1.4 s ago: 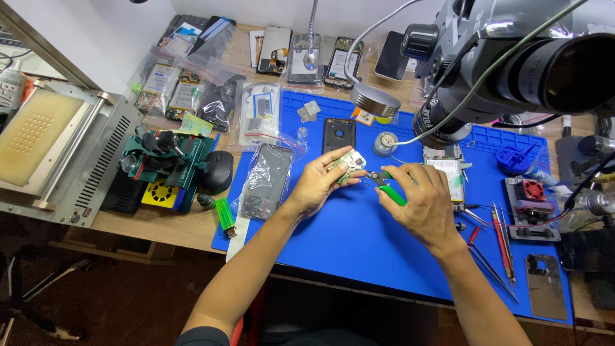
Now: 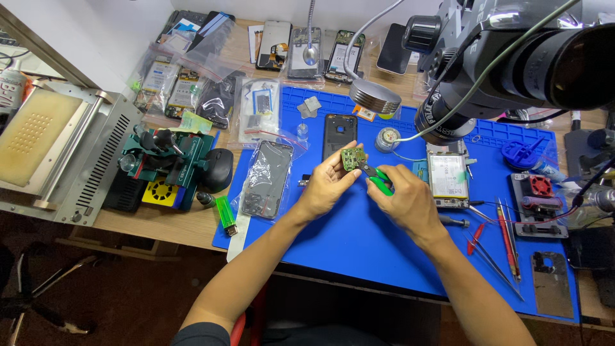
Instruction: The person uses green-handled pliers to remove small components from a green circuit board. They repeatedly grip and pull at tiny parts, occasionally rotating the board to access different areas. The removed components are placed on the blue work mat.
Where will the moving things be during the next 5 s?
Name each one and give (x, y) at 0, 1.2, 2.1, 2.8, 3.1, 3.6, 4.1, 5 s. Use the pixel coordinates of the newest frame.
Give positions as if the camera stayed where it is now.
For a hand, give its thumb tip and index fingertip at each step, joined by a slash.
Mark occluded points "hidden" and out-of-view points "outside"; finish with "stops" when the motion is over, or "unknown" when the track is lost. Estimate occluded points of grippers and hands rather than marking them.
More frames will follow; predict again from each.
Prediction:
left hand: (361, 172)/(356, 140) (354, 174)/(359, 148) (356, 179)/(367, 161) (356, 170)/(360, 148) (360, 175)/(362, 150) (360, 176)/(363, 153) (358, 179)/(365, 157) (356, 173)/(362, 150)
right hand: (366, 181)/(379, 172) (361, 186)/(365, 182) (374, 191)/(372, 200) (371, 190)/(378, 166) (370, 188)/(377, 167) (369, 191)/(375, 177) (370, 191)/(375, 179) (377, 193)/(381, 169)

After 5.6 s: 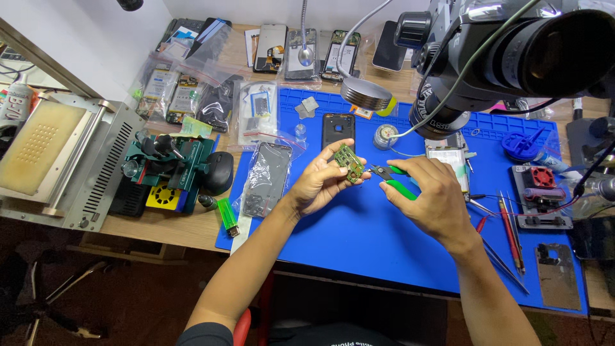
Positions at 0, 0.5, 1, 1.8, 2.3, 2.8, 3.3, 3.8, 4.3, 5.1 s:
green-handled pliers: (392, 178) (384, 181) (379, 181) (379, 182) (375, 179) (381, 189) (381, 190) (385, 186) (389, 187) (397, 179)
left hand: (347, 171)/(352, 140) (352, 170)/(353, 138) (357, 170)/(353, 137) (360, 174)/(359, 141) (358, 178)/(363, 148) (358, 182)/(366, 153) (356, 182)/(364, 156) (356, 179)/(361, 150) (358, 180)/(363, 152) (354, 169)/(361, 148)
right hand: (381, 185)/(387, 163) (371, 185)/(382, 163) (366, 184)/(376, 164) (368, 188)/(371, 177) (377, 185)/(369, 184) (378, 183)/(373, 202) (376, 183)/(374, 206) (381, 174)/(385, 202) (386, 177)/(379, 197) (385, 185)/(388, 166)

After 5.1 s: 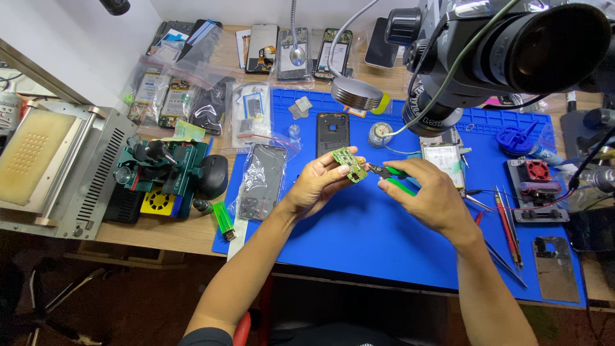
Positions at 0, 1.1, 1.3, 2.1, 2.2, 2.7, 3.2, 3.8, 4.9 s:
green circuit board: (349, 164) (355, 169) (354, 171) (353, 173) (353, 172) (354, 171) (351, 173) (354, 173) (356, 180)
left hand: (349, 168)/(356, 147) (361, 178)/(360, 152) (359, 181)/(358, 155) (354, 183)/(358, 159) (356, 182)/(360, 157) (356, 180)/(362, 154) (356, 181)/(361, 158) (356, 184)/(363, 156) (358, 189)/(366, 166)
right hand: (381, 184)/(383, 164) (371, 183)/(375, 168) (372, 184)/(376, 171) (376, 185)/(376, 172) (377, 184)/(379, 169) (378, 184)/(382, 168) (376, 185)/(379, 171) (373, 185)/(380, 166) (381, 187)/(378, 178)

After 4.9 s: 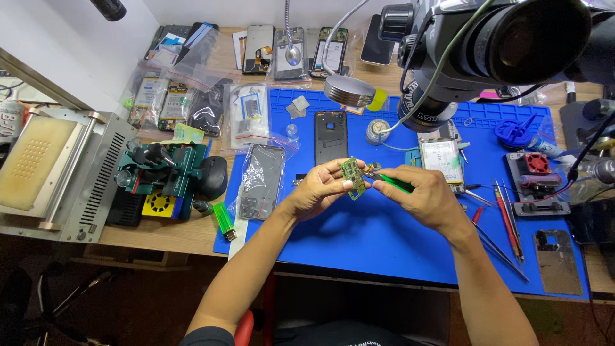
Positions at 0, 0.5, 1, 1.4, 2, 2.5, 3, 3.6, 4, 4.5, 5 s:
green circuit board: (353, 177) (352, 174) (350, 178) (348, 174) (350, 177) (348, 172) (341, 162) (338, 164) (333, 160) (331, 155) (328, 155)
green-handled pliers: (390, 180) (388, 177) (389, 176) (392, 179) (383, 183) (380, 180) (370, 176) (366, 178) (372, 177) (390, 179) (388, 178)
left hand: (355, 186)/(363, 163) (353, 182)/(364, 158) (343, 180)/(362, 155) (338, 175)/(362, 154) (342, 177)/(365, 156) (339, 171)/(362, 153) (350, 168)/(355, 145) (348, 168)/(356, 150) (343, 165)/(346, 142) (340, 158)/(340, 137) (335, 158)/(335, 140)
right hand: (377, 184)/(375, 175) (373, 180)/(378, 164) (376, 180)/(384, 160) (379, 184)/(388, 162) (367, 185)/(374, 163) (368, 182)/(374, 163) (358, 177)/(370, 161) (356, 178)/(366, 164) (363, 177)/(372, 161) (379, 177)/(389, 165) (378, 181)/(391, 158)

